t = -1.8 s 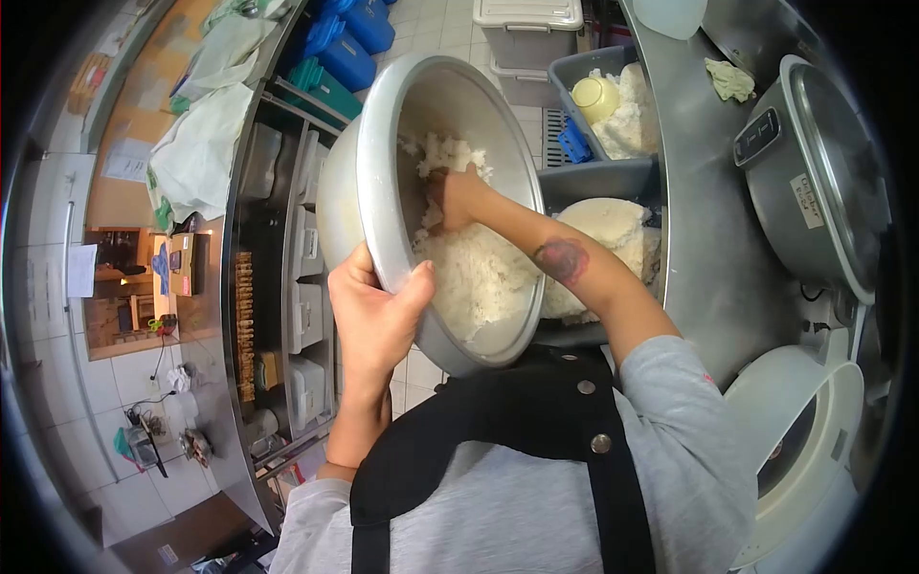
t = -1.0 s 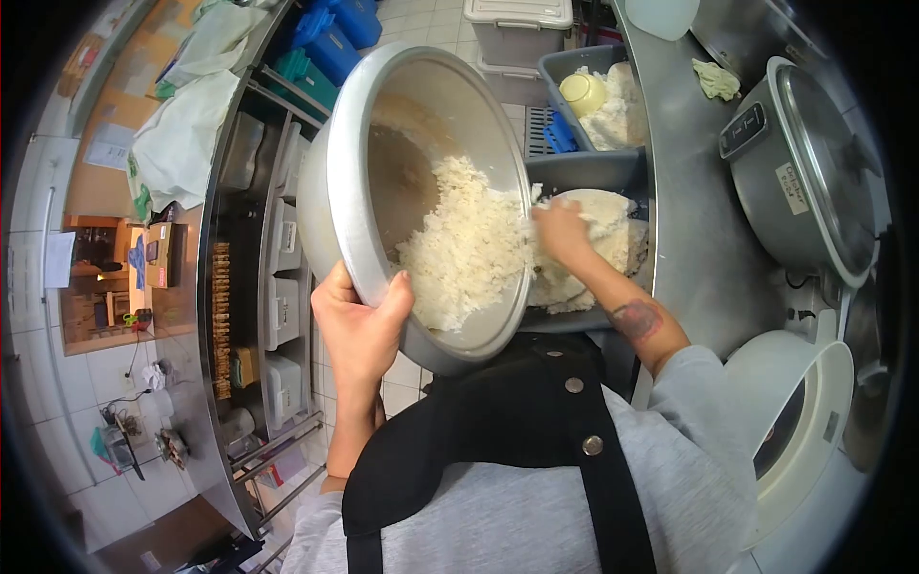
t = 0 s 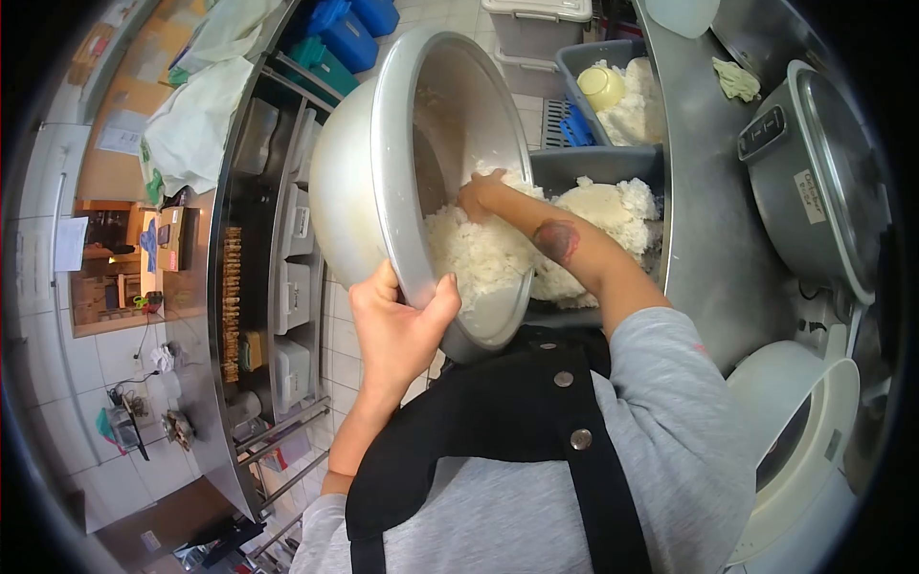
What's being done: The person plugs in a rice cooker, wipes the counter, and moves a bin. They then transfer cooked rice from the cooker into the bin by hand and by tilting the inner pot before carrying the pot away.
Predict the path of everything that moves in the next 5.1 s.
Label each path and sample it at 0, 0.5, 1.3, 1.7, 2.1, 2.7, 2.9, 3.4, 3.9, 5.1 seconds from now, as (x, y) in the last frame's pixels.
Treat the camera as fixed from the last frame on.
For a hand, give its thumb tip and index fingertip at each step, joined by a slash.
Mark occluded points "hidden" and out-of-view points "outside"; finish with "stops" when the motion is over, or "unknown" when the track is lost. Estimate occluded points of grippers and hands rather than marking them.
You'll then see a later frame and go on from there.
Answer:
large metal inner pot: (422, 194) (428, 192) (423, 196) (424, 194) (424, 191) (443, 183) (448, 181) (418, 186) stops
cooked white rice: (482, 244) (480, 239) (494, 219) (583, 236) (592, 237) (610, 198) stops
left hand: (447, 280)/(435, 278) (449, 274)/(435, 275) (442, 287)/(432, 286) (448, 280)/(435, 280) (442, 279)/(430, 272) (478, 290)/(463, 285) (476, 307)/(462, 306) (447, 290)/(435, 287) (450, 304)/(433, 309) (453, 293)/(436, 293)
right hand: (477, 220)/(470, 205) (561, 238)/(560, 222) (520, 264)/(514, 238) (600, 268)/(590, 242) (621, 280)/(630, 278) (450, 179)/(419, 160) (433, 122)/(408, 106) (453, 231)/(450, 230) (387, 278)/(375, 272) (443, 288)/(433, 282)

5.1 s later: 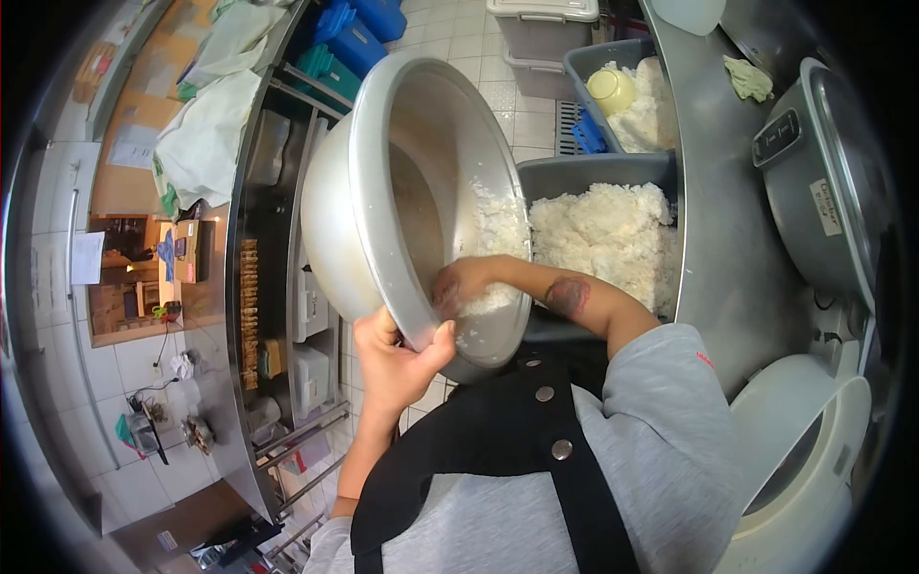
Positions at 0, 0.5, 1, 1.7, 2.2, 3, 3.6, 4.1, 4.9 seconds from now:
large metal inner pot: (419, 214) (430, 204) (432, 208) (423, 205) (427, 207) (419, 220) (421, 204) (420, 205) (397, 205)
left hand: (453, 327)/(437, 326) (473, 326)/(459, 324) (467, 338)/(452, 335) (459, 330)/(444, 326) (462, 327)/(448, 318) (461, 332)/(448, 337) (460, 338)/(446, 340) (464, 325)/(451, 325) (428, 278)/(422, 267)
right hand: (453, 305)/(444, 299) (480, 297)/(470, 285) (465, 213)/(451, 201) (534, 283)/(530, 276) (519, 245)/(526, 243) (430, 334)/(420, 332) (459, 219)/(451, 210) (544, 289)/(546, 294) (530, 292)/(538, 286)

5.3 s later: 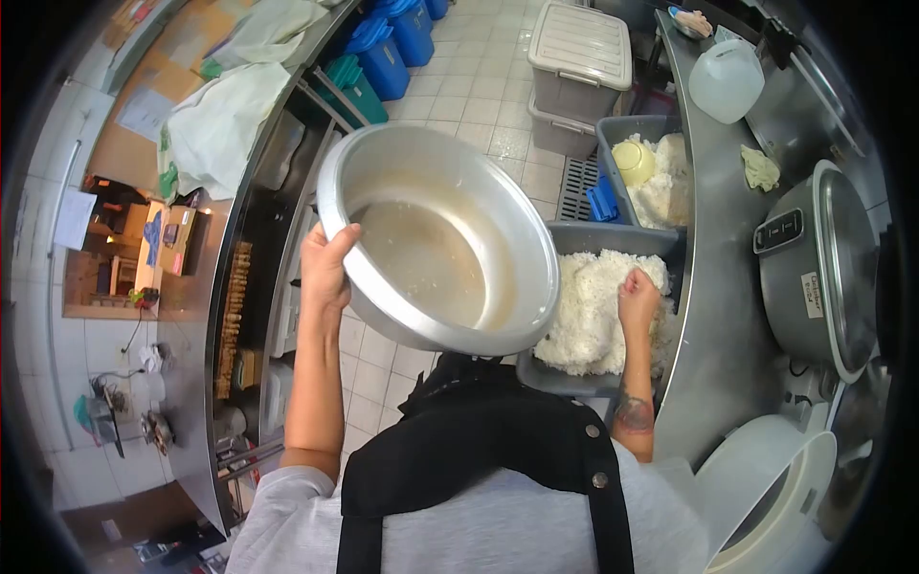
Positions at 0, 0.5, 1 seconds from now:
large metal inner pot: (437, 241) (296, 189) (300, 108)
left hand: (360, 229)/(359, 220) (279, 177)/(281, 170) (268, 95)/(270, 96)
right hand: (623, 288)/(620, 286) (616, 326)/(618, 325) (634, 271)/(648, 272)

